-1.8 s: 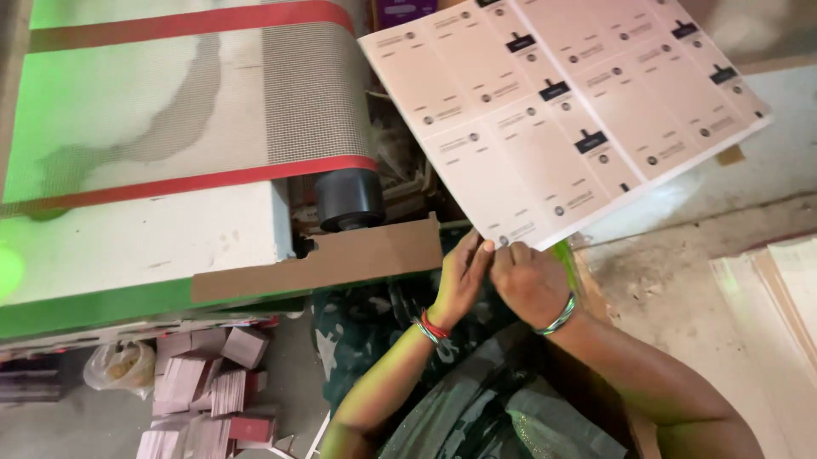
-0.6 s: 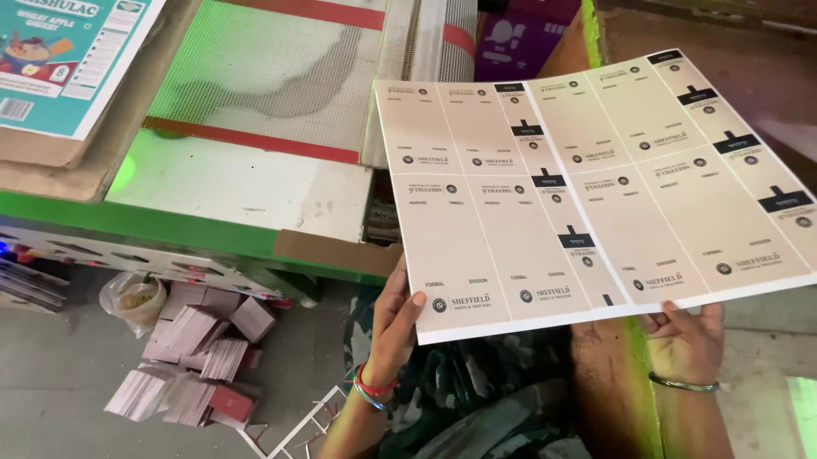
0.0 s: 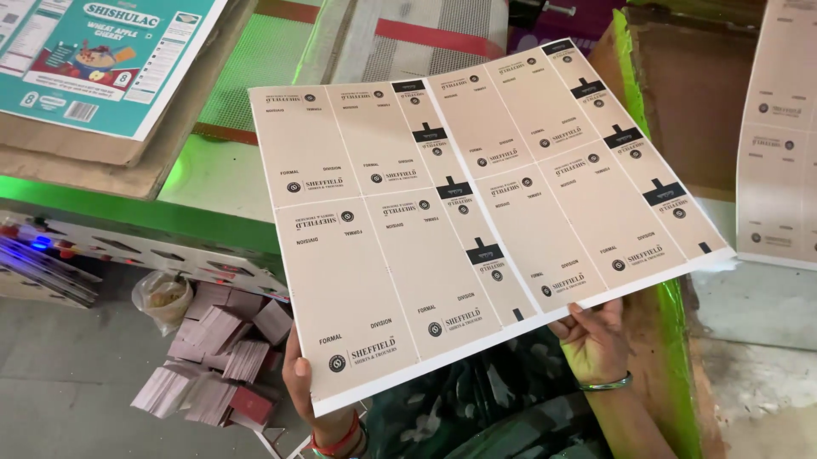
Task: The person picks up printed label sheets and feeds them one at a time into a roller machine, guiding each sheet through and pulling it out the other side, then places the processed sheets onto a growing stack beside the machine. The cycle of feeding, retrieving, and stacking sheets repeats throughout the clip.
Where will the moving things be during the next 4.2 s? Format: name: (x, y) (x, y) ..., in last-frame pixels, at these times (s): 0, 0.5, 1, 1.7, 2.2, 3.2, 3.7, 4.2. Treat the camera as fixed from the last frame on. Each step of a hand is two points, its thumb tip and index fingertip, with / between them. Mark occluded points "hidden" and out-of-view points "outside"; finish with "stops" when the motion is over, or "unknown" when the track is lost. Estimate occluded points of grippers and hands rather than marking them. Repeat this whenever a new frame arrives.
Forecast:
beige printed label sheet: (467, 191) (437, 153) (433, 86) (302, 83) (302, 83) hidden hidden hidden
left hand: (299, 360)/(317, 304) (291, 373)/(330, 300) (307, 376)/(342, 309) (340, 358)/(376, 306) (459, 362)/(461, 321) (544, 436)/(545, 392) (528, 441)/(530, 398) (527, 419)/(531, 389)
right hand: (574, 307)/(592, 272) (547, 254)/(574, 219) (499, 170)/(535, 149) (437, 166)/(429, 182) (575, 308)/(556, 303) (598, 319)/(586, 310) (639, 322)/(624, 307) (483, 329)/(492, 326)

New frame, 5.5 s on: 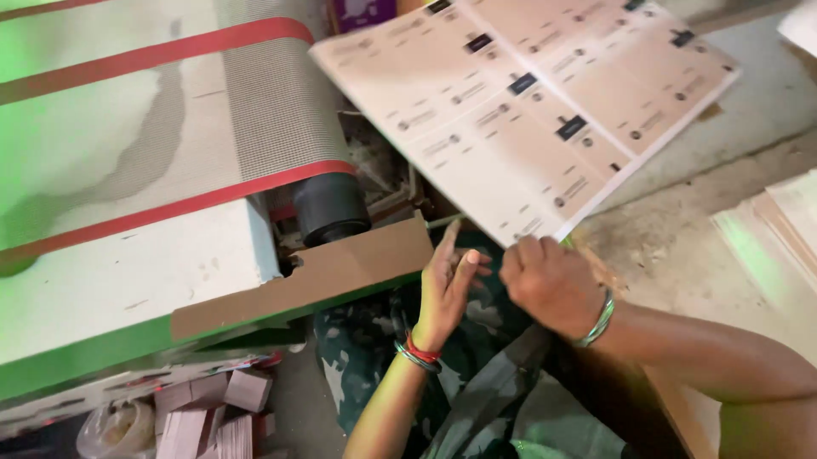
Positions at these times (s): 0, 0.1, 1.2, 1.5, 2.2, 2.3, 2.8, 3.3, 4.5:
beige printed label sheet: (534, 89) (512, 110) (250, 221) (204, 153) (174, 122) (188, 111) (270, 73) (277, 74) outside
left hand: (474, 259)/(461, 226) (478, 260)/(457, 230) (191, 423)/(178, 356) outside/(84, 401) (380, 353)/(345, 316) (385, 340)/(345, 306) (386, 329)/(344, 297) stops
right hand: (521, 262)/(525, 260) (509, 301)/(513, 298) (499, 174)/(506, 116) (416, 108)/(437, 31) (356, 98)/(408, 31) (352, 99)/(401, 38) (343, 88)/(383, 42) (345, 83)/(388, 36) (231, 267)/(225, 259)

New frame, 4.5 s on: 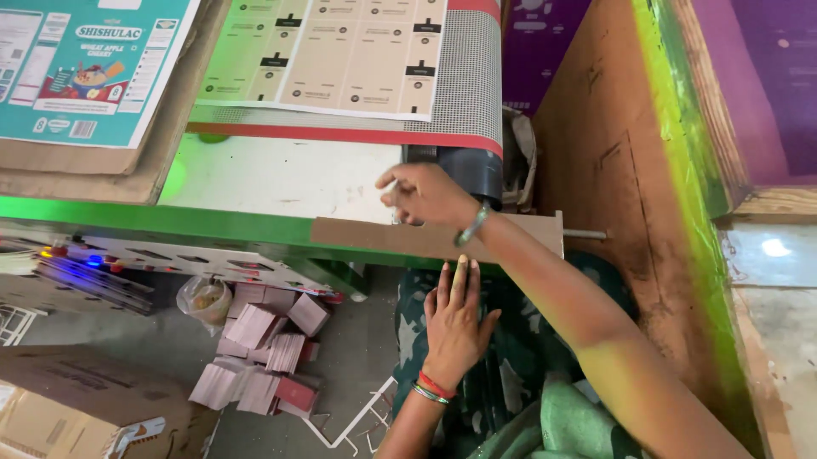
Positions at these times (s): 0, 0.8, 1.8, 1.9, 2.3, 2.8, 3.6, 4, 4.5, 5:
beige printed label sheet: outside outside outside outside outside outside (749, 154) (699, 169) (600, 147) (471, 24)
left hand: (497, 313)/(471, 261) (528, 307)/(517, 260) (514, 288)/(520, 265) (515, 287)/(522, 265) (512, 285)/(520, 263) (513, 295)/(525, 266) (534, 260)/(525, 225) (500, 282)/(494, 238) (400, 289)/(417, 247) (495, 274)/(479, 240)
right hand: (386, 196)/(380, 188) (638, 285)/(641, 262) (739, 284)/(760, 259) (762, 298)/(789, 278) (795, 202)/outside outside (696, 305)/(708, 328) (774, 288)/(777, 264) (683, 275)/(702, 237) (501, 110)/(535, 81)

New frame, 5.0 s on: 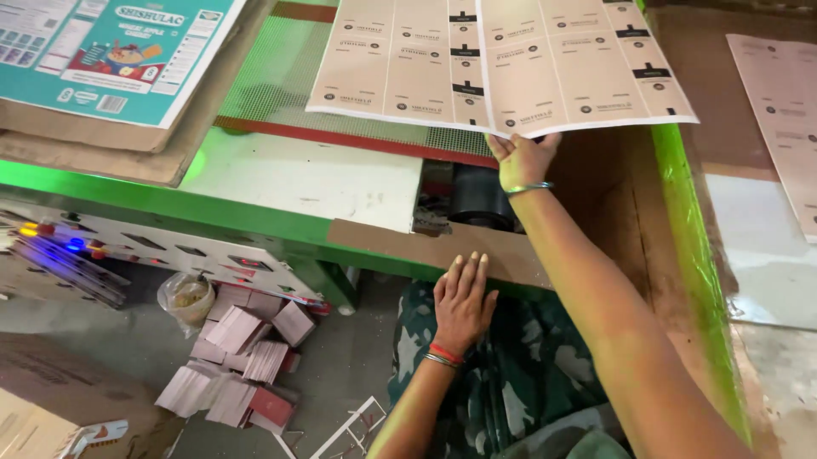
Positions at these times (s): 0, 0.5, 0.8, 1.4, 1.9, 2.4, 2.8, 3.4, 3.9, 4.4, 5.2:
beige printed label sheet: (492, 54) (378, 63) (378, 63) (378, 63) hidden hidden hidden hidden hidden hidden hidden
beige printed label sheet: (784, 121) hidden hidden hidden hidden hidden hidden outside outside (757, 186) (575, 136)
left hand: (494, 290)/(481, 256) (494, 289)/(490, 263) (486, 291)/(483, 265) (469, 289)/(457, 263) (467, 289)/(456, 264) (467, 290)/(459, 266) (467, 291)/(460, 268) (464, 291)/(456, 264) (521, 307)/(519, 279) (586, 285)/(578, 252) (430, 277)/(455, 254)
right hand: (513, 136)/(547, 113) (429, 143)/(426, 162) (523, 255)/(508, 255) (633, 315)/(631, 307) (667, 278)/(685, 265) (590, 264)/(609, 252) (675, 331)/(689, 328) (802, 222)/(809, 223) (793, 216)/(800, 211) (621, 343)/(659, 329) (644, 226)/(671, 182)

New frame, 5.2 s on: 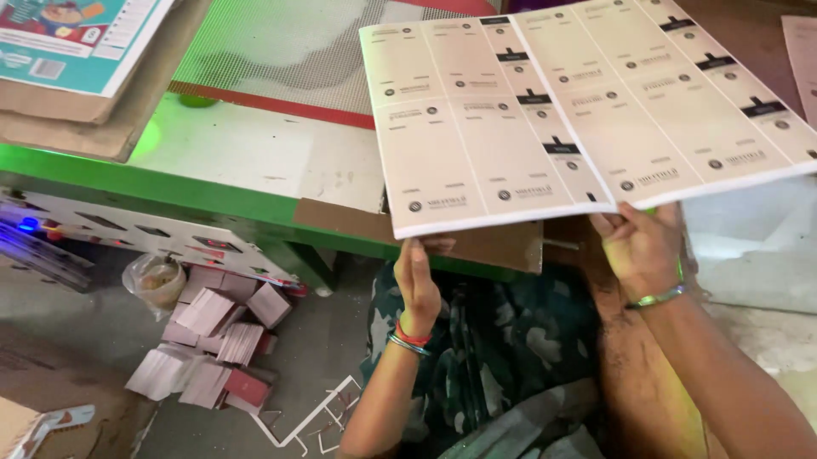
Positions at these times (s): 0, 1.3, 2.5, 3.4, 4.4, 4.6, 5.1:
beige printed label sheet: (562, 108) (307, 11) hidden hidden hidden hidden hidden
beige printed label sheet: (804, 57) (804, 57) (804, 57) (804, 57) (804, 57) outside outside
left hand: (407, 250)/(434, 227) (449, 264)/(447, 236) (429, 264)/(418, 244) (420, 266)/(408, 245) (436, 264)/(426, 243) (436, 264)/(428, 241) (445, 276)/(436, 245)
right hand: (619, 206)/(647, 163) (486, 334)/(488, 322) (543, 419)/(552, 412) (544, 418)/(557, 415) (660, 336)/(667, 314) (744, 240)/(766, 241) (782, 206)/(788, 206)

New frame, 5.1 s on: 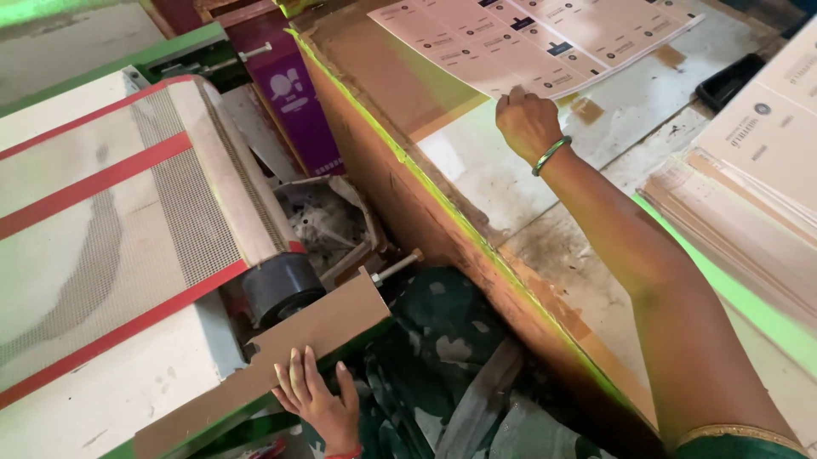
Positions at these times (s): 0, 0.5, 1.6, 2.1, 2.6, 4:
beige printed label sheet: (536, 32) (420, 153) (336, 168) (229, 135) (132, 201) hidden
left hand: (339, 364)/(309, 349) (406, 300)/(392, 270) (253, 406)/(249, 356) (332, 347)/(323, 329) (342, 344)/(332, 325) (346, 345)/(341, 334)
right hand: (511, 112)/(515, 110) (442, 334)/(450, 323) (459, 199)/(454, 165) (271, 194)/(295, 156) (192, 246)/(205, 258) (468, 430)/(473, 413)

